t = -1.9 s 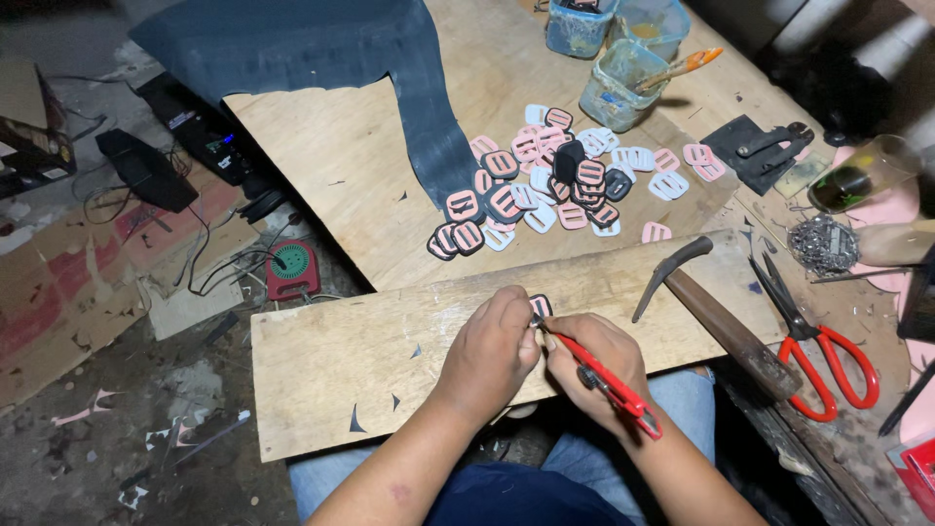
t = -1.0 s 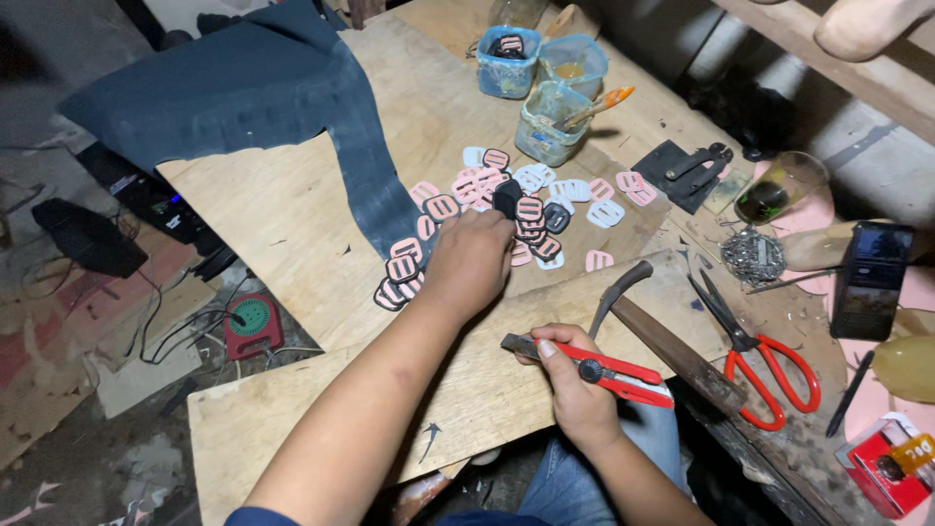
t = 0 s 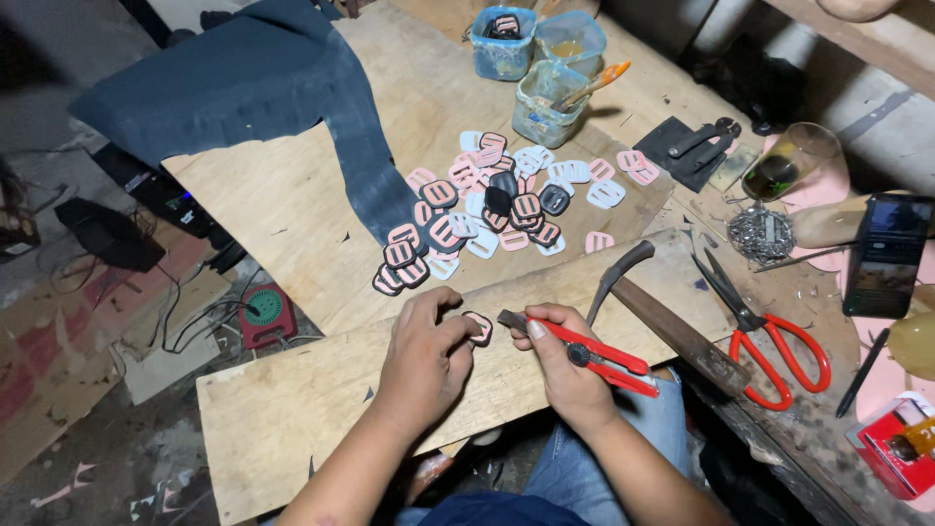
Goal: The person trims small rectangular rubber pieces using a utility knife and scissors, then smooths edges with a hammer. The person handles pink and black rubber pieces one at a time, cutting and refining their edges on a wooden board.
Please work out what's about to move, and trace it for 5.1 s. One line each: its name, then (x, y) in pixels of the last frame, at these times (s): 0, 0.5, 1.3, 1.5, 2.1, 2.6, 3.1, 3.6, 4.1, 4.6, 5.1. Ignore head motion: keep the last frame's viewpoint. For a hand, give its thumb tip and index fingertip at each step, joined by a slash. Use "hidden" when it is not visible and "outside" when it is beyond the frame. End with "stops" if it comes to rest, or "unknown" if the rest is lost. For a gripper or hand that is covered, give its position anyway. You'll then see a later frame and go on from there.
red utility knife: (580, 354) (552, 354) (529, 351) (533, 363) (533, 373) (509, 374) (505, 385) (527, 372) (523, 384) (543, 381) (577, 351)
pink and black rubber piece: (476, 327) (463, 333) (459, 334) (461, 335) (457, 334) (450, 333) (453, 333) (464, 330) (465, 330) (468, 331) (449, 305)
left hand: (460, 344)/(472, 329) (459, 357)/(452, 346) (447, 359)/(443, 348) (448, 363)/(444, 351) (444, 360)/(442, 346) (444, 352)/(428, 329) (441, 359)/(432, 329) (444, 330)/(430, 314) (448, 333)/(432, 334) (447, 342)/(439, 335) (427, 313)/(429, 304)
right hand: (535, 329)/(528, 315) (505, 336)/(502, 316) (476, 334)/(480, 323) (480, 344)/(483, 333) (482, 354)/(484, 335) (461, 350)/(460, 326) (456, 358)/(457, 335) (473, 350)/(476, 328) (473, 359)/(473, 341) (488, 359)/(487, 340) (530, 325)/(522, 311)

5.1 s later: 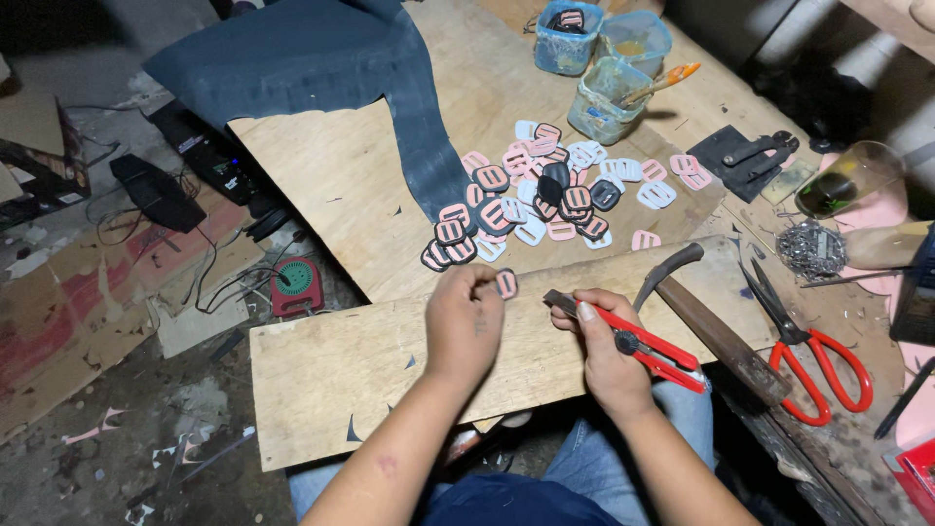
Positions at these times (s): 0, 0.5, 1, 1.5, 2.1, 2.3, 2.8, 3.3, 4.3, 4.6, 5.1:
red utility knife: (627, 340) (623, 334) (632, 334) (618, 337) (616, 336) (612, 336) (598, 339) (605, 334) (571, 371) (591, 363) (588, 377)
pink and black rubber piece: (505, 283) (495, 273) (484, 262) (474, 251) stops
left hand: (489, 286)/(491, 278) (553, 199)/(558, 187) (546, 202)/(542, 189) (531, 332)/(525, 302) (531, 341)/(527, 321) (524, 333)/(522, 318) (527, 332)/(522, 315) (526, 334)/(522, 319) (516, 337)/(509, 313) (514, 319)/(502, 294) (508, 305)/(494, 299)
right hand: (584, 310)/(576, 297) (581, 305)/(572, 295) (591, 303)/(584, 292) (577, 308)/(571, 293) (572, 316)/(570, 296) (566, 321)/(564, 298) (550, 322)/(553, 300) (553, 324)/(549, 311) (531, 339)/(536, 320) (543, 335)/(547, 312) (543, 346)/(545, 323)

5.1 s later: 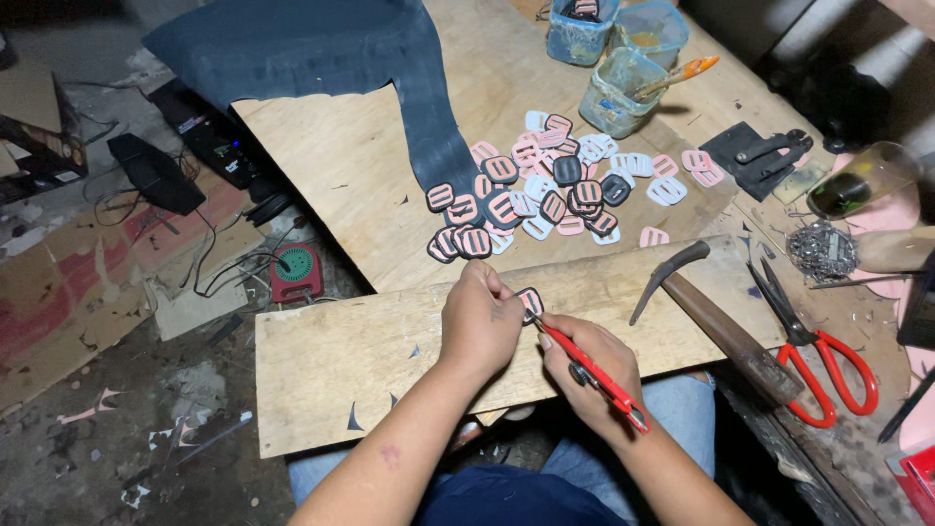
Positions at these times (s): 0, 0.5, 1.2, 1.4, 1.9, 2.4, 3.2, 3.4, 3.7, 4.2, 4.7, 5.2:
red utility knife: (590, 373) (631, 344) (625, 339) (633, 340) (622, 343) (609, 343) (619, 359) (602, 361) (576, 377) (604, 374) (601, 376) (642, 355)
pink and black rubber piece: (529, 304) (510, 273) (499, 257) (496, 253) (488, 241) stops
pink and black rubber piece: hidden hidden hidden hidden (534, 313) (534, 312) (535, 312) (534, 312) (535, 311) (536, 314) (540, 312) (521, 274)
left hand: (510, 296)/(496, 290) (498, 272)/(493, 261) (561, 190)/(574, 181) (561, 205)/(558, 198) (537, 329)/(527, 304) (538, 331)/(526, 313) (539, 332)/(524, 310) (533, 334)/(519, 305) (530, 333)/(517, 305) (522, 323)/(514, 301) (523, 308)/(508, 298) (506, 278)/(505, 266)
right hand: (545, 339)/(548, 316) (587, 318)/(583, 297) (584, 314)/(579, 298) (591, 312)/(585, 296) (577, 318)/(575, 298) (559, 322)/(560, 304) (570, 334)/(572, 312) (553, 333)/(558, 309) (538, 338)/(546, 316) (556, 342)/(560, 320) (556, 346)/(561, 325) (599, 324)/(595, 302)

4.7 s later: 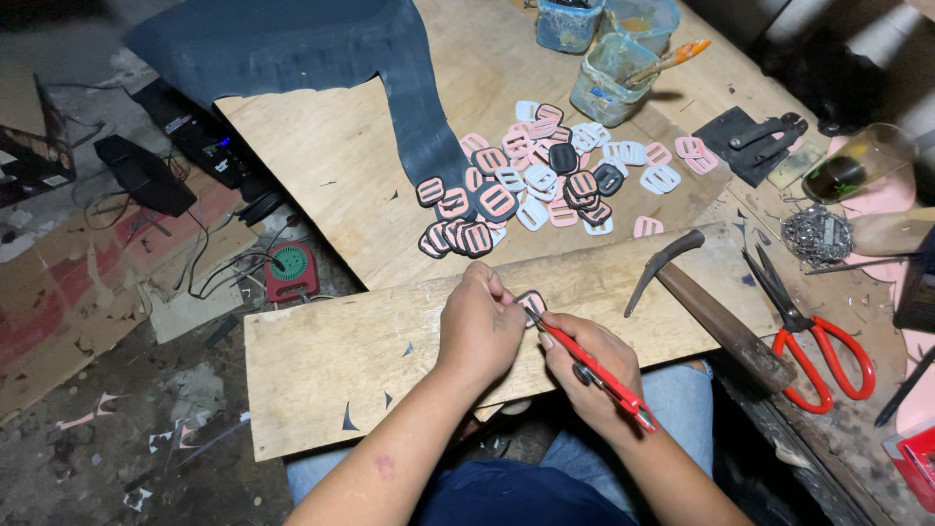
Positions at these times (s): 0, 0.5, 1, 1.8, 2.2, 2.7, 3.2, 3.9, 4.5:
red utility knife: (592, 371) (633, 348) (624, 347) (635, 341) (605, 332) (598, 334) (605, 356) (592, 345) (593, 352)
pink and black rubber piece: (530, 307) (510, 269) (502, 254) (488, 230) stops
left hand: (512, 304)/(497, 294) (494, 274)/(494, 261) (568, 189)/(578, 179) (539, 304)/(534, 294) (528, 326)/(526, 311) (523, 324)/(522, 307) (529, 326)/(525, 302) (526, 323)/(520, 307) (522, 320)/(522, 291)
right hand: (546, 342)/(551, 320) (590, 318)/(586, 295) (583, 320)/(578, 299) (593, 313)/(586, 294) (561, 313)/(564, 291) (552, 313)/(553, 296) (556, 326)/(558, 308) (544, 316)/(546, 292) (545, 324)/(548, 300)

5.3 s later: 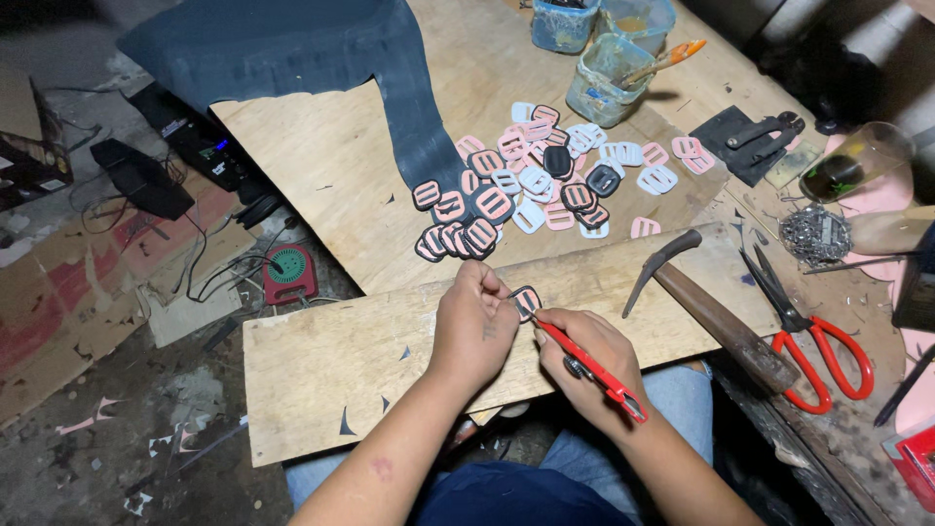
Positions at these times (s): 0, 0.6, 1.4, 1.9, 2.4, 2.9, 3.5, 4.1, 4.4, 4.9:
red utility knife: (587, 368) (620, 340) (622, 339) (621, 341) (591, 333) (592, 339) (602, 358) (568, 361) (565, 366) (591, 356)
pink and black rubber piece: (524, 302) hidden hidden (469, 247) stops
pink and black rubber piece: hidden hidden (551, 232) (519, 306) stops
left hand: (509, 304)/(501, 290) (473, 205)/(479, 193) (545, 220)/(543, 211) (517, 324)/(513, 302) (511, 324)/(508, 307) (514, 326)/(510, 311) (519, 326)/(514, 312) (514, 326)/(510, 310) (515, 325)/(509, 309) (510, 298)/(501, 278)
right hand: (544, 340)/(545, 318) (579, 312)/(577, 293) (581, 314)/(576, 298) (580, 316)/(576, 297) (543, 312)/(546, 291) (542, 319)/(547, 309) (555, 331)/(559, 308) (523, 325)/(529, 302) (531, 330)/(532, 309) (542, 325)/(546, 303)

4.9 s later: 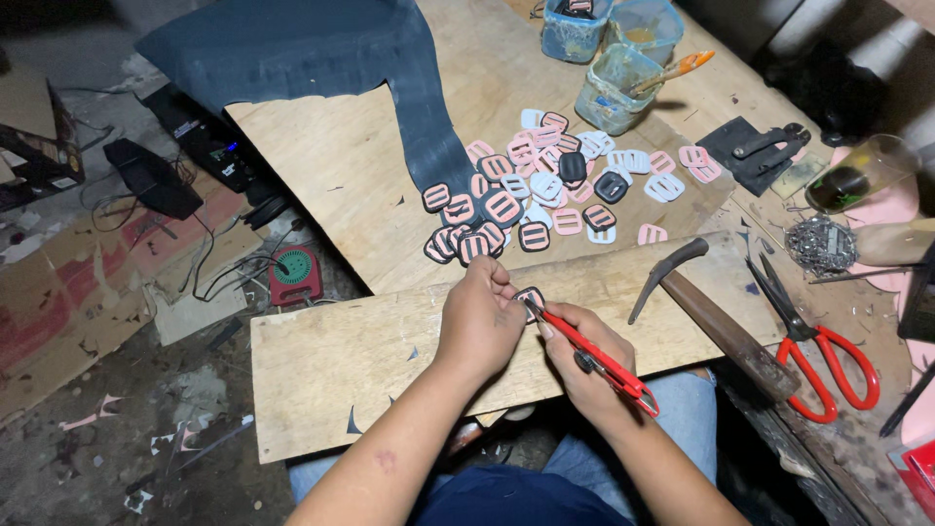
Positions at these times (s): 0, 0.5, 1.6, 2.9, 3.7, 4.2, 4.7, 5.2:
red utility knife: (595, 359) (583, 372) (619, 333) (597, 336) (595, 340) (603, 359) (610, 339) (607, 312)
pink and black rubber piece: (529, 304) (530, 304) hidden (484, 224) stops
left hand: (515, 300)/(506, 280) (513, 305)/(503, 295) (539, 235)/(539, 223) (516, 336)/(512, 318) (518, 338)/(518, 317) (520, 338)/(517, 317) (518, 335)/(519, 316) (520, 350)/(525, 330)
right hand: (547, 328)/(550, 306) (542, 340)/(544, 320) (582, 308)/(576, 290) (549, 319)/(549, 299) (542, 323)/(540, 307) (553, 339)/(552, 322) (570, 310)/(562, 288) (571, 285)/(562, 265)

